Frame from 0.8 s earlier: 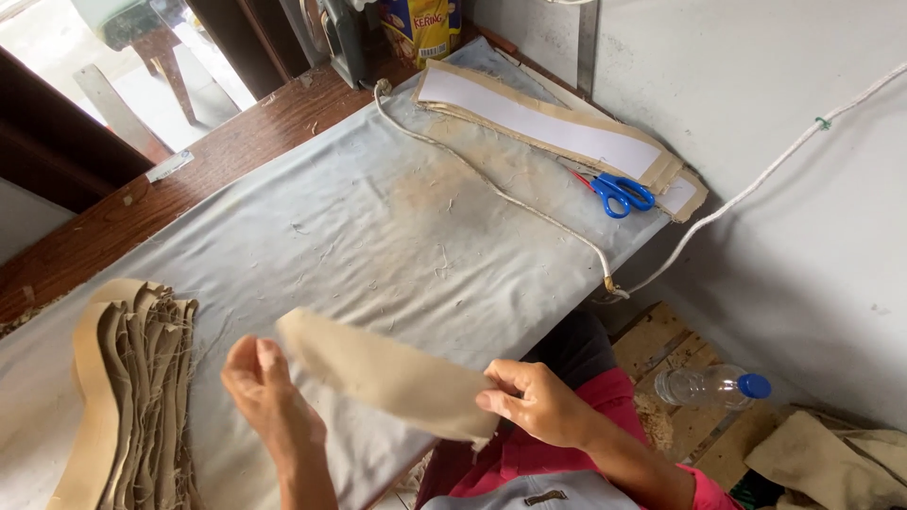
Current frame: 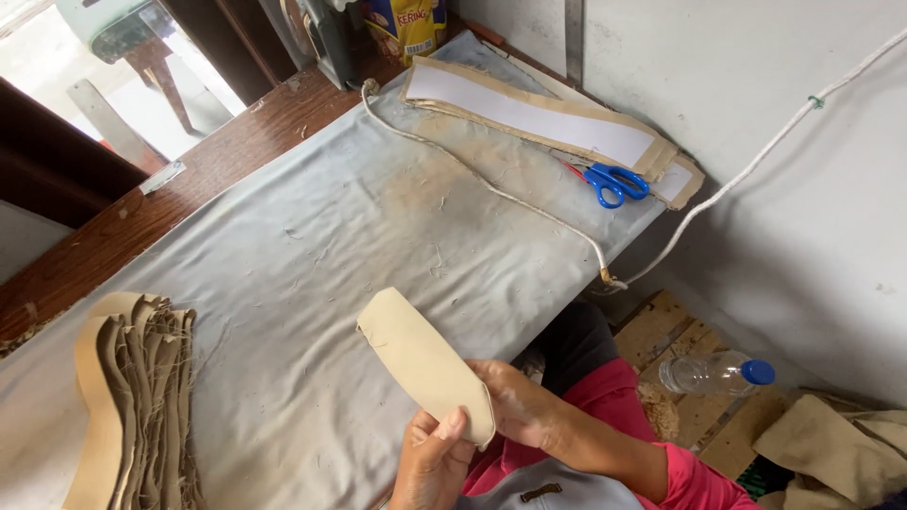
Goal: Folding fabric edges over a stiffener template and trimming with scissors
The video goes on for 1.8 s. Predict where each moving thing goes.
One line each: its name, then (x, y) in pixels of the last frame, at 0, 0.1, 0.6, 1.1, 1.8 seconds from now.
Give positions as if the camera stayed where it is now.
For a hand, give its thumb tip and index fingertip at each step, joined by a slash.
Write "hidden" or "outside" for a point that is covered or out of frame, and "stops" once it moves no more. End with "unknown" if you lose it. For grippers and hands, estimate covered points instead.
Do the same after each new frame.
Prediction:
beige fabric piece: (425, 364) (424, 366) (385, 395) (450, 340) (454, 332)
left hand: (460, 411)/(476, 395) (467, 417)/(480, 392) (454, 405)/(445, 381) (411, 387)/(397, 367) (470, 367)/(461, 323)
right hand: (451, 381)/(434, 385) (454, 367)/(443, 376) (469, 358)/(450, 356) (516, 288)/(521, 262) (461, 344)/(463, 292)

